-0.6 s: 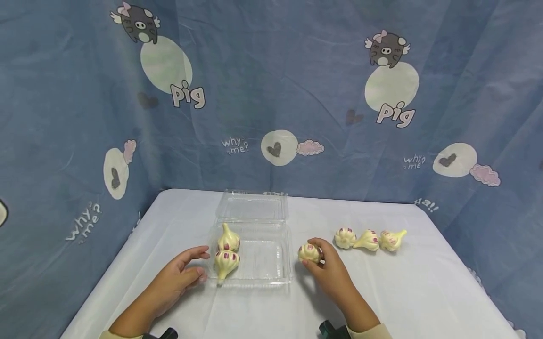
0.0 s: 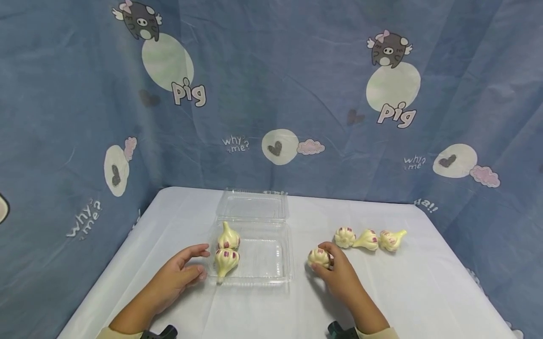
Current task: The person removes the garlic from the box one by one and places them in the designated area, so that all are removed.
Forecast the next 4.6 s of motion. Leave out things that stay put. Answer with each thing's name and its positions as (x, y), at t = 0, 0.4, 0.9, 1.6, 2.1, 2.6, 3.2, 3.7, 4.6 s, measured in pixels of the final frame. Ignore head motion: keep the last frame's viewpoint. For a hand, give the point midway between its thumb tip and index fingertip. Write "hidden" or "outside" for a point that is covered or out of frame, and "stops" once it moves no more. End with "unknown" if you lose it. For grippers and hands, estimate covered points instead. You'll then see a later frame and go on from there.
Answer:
garlic bulb with purple marks: (319, 258) (323, 261) (332, 263) (340, 265) (347, 266) stops
right hand: (303, 255) (307, 257) (316, 257) (323, 258) (330, 259) (331, 258) (330, 259) (332, 257) (342, 249)

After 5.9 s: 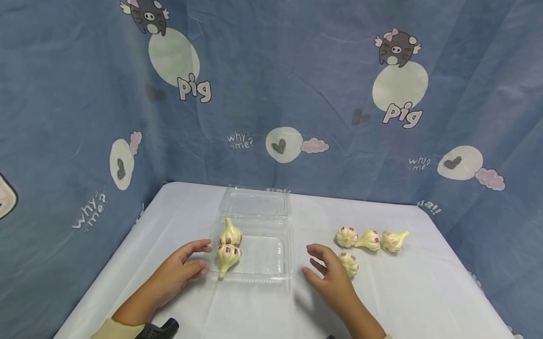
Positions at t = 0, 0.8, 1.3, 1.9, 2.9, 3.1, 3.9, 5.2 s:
right hand: (293, 258) (262, 254) (250, 252) (239, 251) (224, 252) (221, 253) stops

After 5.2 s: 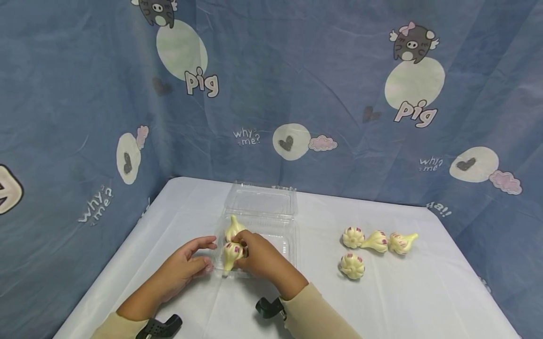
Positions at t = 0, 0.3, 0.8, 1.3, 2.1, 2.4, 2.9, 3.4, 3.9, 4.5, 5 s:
garlic bulb with long stem and purple marks: (232, 254) (233, 253) (234, 252) (236, 250) (245, 247) (247, 245) (252, 244) (259, 243) (266, 242) (279, 240) (286, 241)
right hand: (222, 252) (223, 250) (225, 249) (228, 248) (236, 244) (238, 243) (244, 241) (251, 240) (257, 239) (269, 239) (277, 240)

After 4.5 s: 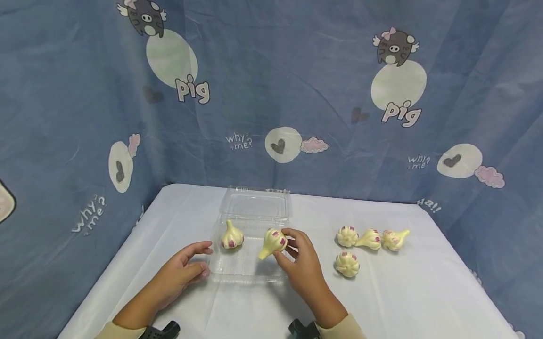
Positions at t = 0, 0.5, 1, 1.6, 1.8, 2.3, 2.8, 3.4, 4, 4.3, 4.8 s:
garlic bulb with long stem and purple marks: (274, 242) (281, 243) (287, 245) (296, 249) (301, 250) (305, 256) (313, 262) (322, 268) (332, 268) (338, 266) (347, 265)
right hand: (265, 241) (272, 242) (279, 245) (287, 248) (291, 250) (296, 256) (303, 262) (312, 269) (322, 269) (328, 268) (338, 266)

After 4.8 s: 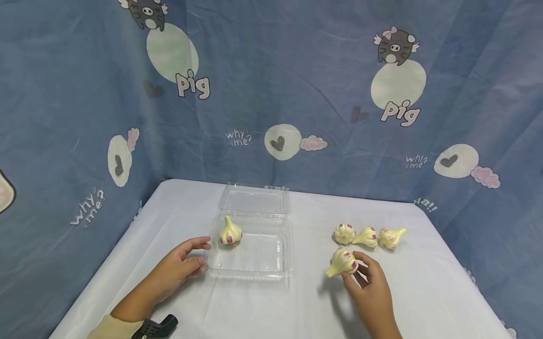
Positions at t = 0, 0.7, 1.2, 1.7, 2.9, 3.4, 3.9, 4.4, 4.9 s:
garlic bulb with long stem and purple marks: (344, 262) (356, 260) (363, 262) (368, 264) (368, 267) (371, 267) stops
right hand: (335, 262) (348, 260) (355, 261) (359, 263) (360, 266) (363, 265) stops

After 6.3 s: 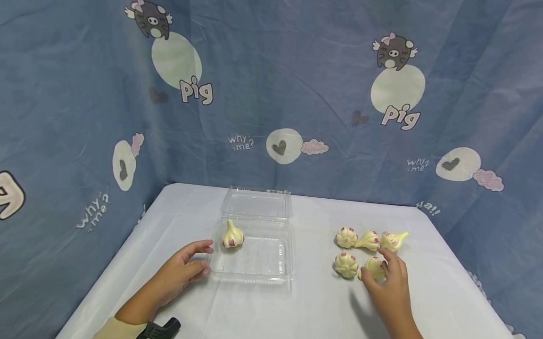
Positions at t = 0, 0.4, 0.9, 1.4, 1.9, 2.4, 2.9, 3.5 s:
right hand: (357, 258) (339, 257) (315, 250) (291, 244) (270, 243) (254, 245) (243, 241) (233, 236)

